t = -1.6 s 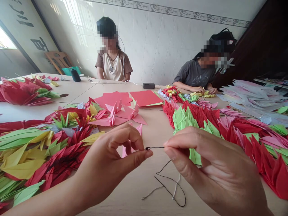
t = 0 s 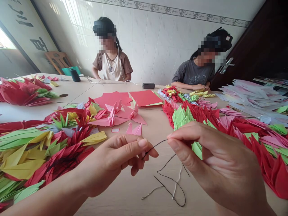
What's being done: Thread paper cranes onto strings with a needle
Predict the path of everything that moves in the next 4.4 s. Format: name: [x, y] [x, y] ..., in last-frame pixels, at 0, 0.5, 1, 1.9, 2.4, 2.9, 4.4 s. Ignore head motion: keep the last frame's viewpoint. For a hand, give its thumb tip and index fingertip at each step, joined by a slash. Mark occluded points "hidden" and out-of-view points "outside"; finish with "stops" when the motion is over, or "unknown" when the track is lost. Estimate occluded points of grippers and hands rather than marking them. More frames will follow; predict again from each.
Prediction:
black string: [166, 164] [167, 165] [178, 118] [149, 166] [149, 127] [99, 184] [136, 163]
thin twisted silver wire: [152, 191] [152, 191] [152, 191] [152, 191] [152, 191] [148, 196] [158, 127]
left hand: [152, 140]/[157, 156] [148, 140]/[143, 156] [106, 105]/[100, 96] unknown
right hand: [172, 139]/[171, 148] [166, 140]/[169, 148] unknown

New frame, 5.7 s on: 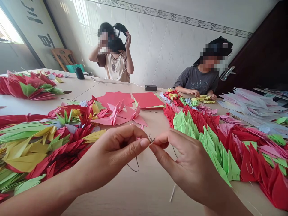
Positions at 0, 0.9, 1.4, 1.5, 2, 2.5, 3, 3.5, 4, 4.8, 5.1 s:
black string: [137, 164] [134, 165] [133, 168] [135, 172] [138, 173] [137, 167] [141, 155] [147, 140] [149, 141] [151, 164] [150, 170]
thin twisted silver wire: [151, 139] [151, 147] [156, 179] [155, 183] [145, 174] [144, 146] [166, 137] [156, 137] [170, 129] [172, 136] [169, 136]
left hand: [149, 140]/[147, 149] [146, 139]/[142, 149] [149, 145]/[143, 157] [151, 149]/[146, 163] [148, 137]/[143, 152] [143, 131]/[139, 143] [140, 125]/[146, 127] [153, 144]/[149, 152] [160, 161]/[152, 170] [155, 149]/[160, 145] [157, 151]/[156, 159]
right hand: [153, 144]/[154, 151] [153, 151]/[156, 160] [151, 151]/[155, 160] [149, 152]/[154, 160] [150, 139]/[155, 139] [142, 155]/[146, 162] [166, 142]/[161, 136] [161, 149]/[160, 146] [182, 131]/[188, 127] [171, 130]/[172, 135] [167, 133]/[169, 138]

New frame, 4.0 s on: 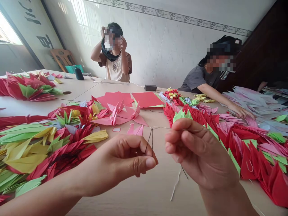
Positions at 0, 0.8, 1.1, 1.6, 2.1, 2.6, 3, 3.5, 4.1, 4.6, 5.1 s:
black string: [149, 141] [151, 164] [150, 169] [141, 162] [152, 139] [154, 151] [153, 158] [156, 156] [151, 155] [150, 155] [147, 162]
thin twisted silver wire: [169, 128] [171, 135] [168, 136] [147, 114] [153, 122] [162, 155] [164, 142] [169, 158] [166, 138] [173, 145] [160, 145]
left hand: [160, 160]/[152, 169] [154, 148]/[160, 145] [157, 150]/[156, 159] [145, 137]/[140, 146] [147, 138]/[137, 147] [146, 162]/[143, 171] [147, 154]/[141, 163] [149, 168]/[144, 179] [156, 160]/[148, 165] [153, 157]/[147, 162] [145, 139]/[142, 147]
right hand: [181, 130]/[187, 126] [171, 130]/[171, 134] [166, 133]/[168, 137] [145, 146]/[144, 136] [162, 132]/[161, 137] [163, 137]/[165, 144] [161, 144]/[165, 149] [157, 144]/[164, 149] [157, 159]/[155, 149] [159, 150]/[163, 151] [160, 147]/[161, 152]

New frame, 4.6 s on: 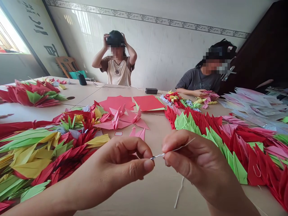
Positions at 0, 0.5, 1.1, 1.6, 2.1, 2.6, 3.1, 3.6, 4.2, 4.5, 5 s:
black string: [153, 160] [149, 167] [149, 167] [149, 167] [148, 167] [145, 168] [140, 174] [138, 176] [133, 180] [132, 183] [131, 184]
thin twisted silver wire: [175, 149] [162, 149] [161, 152] [162, 153] [161, 157] [160, 161] [162, 156] [163, 154] [166, 149] [168, 148] [173, 144]
left hand: [155, 162]/[149, 166] [147, 144]/[145, 152] [151, 150]/[148, 152] [152, 151]/[148, 154] [153, 152]/[147, 158] [149, 156]/[136, 162] [149, 155]/[136, 162] [148, 151]/[136, 158] [147, 149]/[135, 157] [144, 143]/[139, 152] [140, 139]/[134, 152]
right hand: [161, 155]/[164, 156] [162, 151]/[163, 157] [164, 152]/[164, 158] [166, 156]/[165, 161] [163, 158]/[168, 170] [164, 161]/[166, 171] [166, 154]/[174, 167] [165, 153]/[174, 166] [167, 144]/[176, 158] [168, 144]/[178, 159] [176, 138]/[184, 155]

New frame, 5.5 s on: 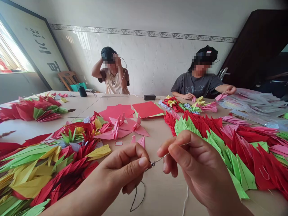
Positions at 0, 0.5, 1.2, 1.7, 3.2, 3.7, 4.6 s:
black string: [140, 192] [141, 191] [143, 185] [143, 184] [141, 153] [150, 139] [163, 139]
thin twisted silver wire: [170, 153] [174, 150] [172, 151] [170, 150] [122, 109] [124, 109] [161, 146]
left hand: [149, 156]/[144, 169] [148, 153]/[145, 167] [142, 149]/[152, 163] [151, 160]/[147, 175] [119, 122]/[121, 127] [119, 123]/[121, 127] [136, 150]/[138, 159]
right hand: [168, 144]/[175, 156] [171, 142]/[176, 153] [168, 142]/[171, 152] [161, 148]/[164, 157] [146, 169]/[145, 167] [161, 146]/[163, 158] [185, 129]/[185, 132]

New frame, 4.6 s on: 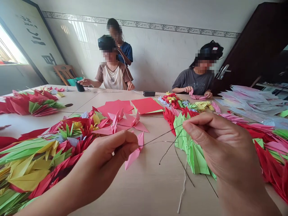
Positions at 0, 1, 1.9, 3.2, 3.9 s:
black string: [163, 134] [161, 139] [164, 140] [147, 172] [146, 173]
thin twisted silver wire: [160, 142] [151, 121] [171, 151] [170, 149] [173, 148]
left hand: [135, 145]/[136, 154] [131, 134]/[134, 144] [137, 159]/[137, 173] [144, 154]/[142, 170] [152, 157]/[148, 167]
right hand: [186, 124]/[186, 127] [175, 143]/[178, 151] [176, 127]/[176, 134] [153, 155]/[149, 148] [153, 156]/[150, 157]

